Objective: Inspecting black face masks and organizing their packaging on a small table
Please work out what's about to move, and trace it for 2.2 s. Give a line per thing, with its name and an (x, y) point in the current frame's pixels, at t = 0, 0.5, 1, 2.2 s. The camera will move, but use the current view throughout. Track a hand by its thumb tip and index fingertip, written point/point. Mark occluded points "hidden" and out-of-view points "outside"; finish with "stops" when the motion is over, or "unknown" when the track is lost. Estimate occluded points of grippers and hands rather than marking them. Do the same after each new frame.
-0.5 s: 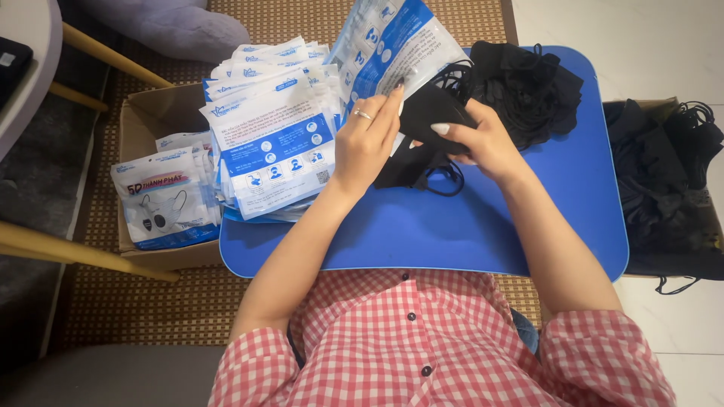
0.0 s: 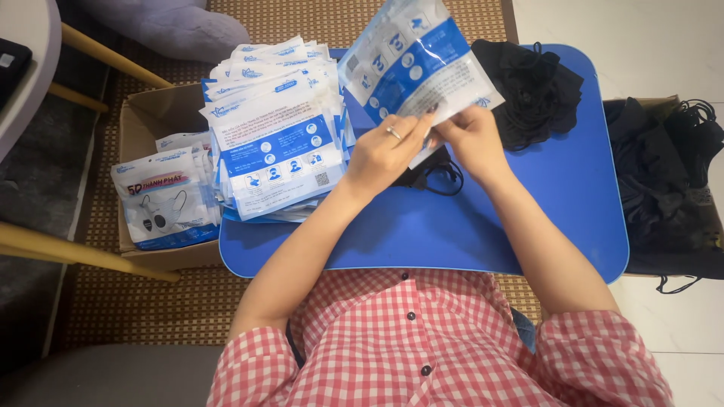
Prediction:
white and blue plastic mask pouch: (414, 66) (439, 53) (409, 68) (385, 75)
left hand: (422, 124)/(430, 117) (411, 130)/(447, 97) (394, 105)/(413, 86) (370, 86)/(360, 63)
right hand: (427, 117)/(428, 122) (470, 87)/(469, 71) (458, 102)/(460, 82) (474, 78)/(459, 73)

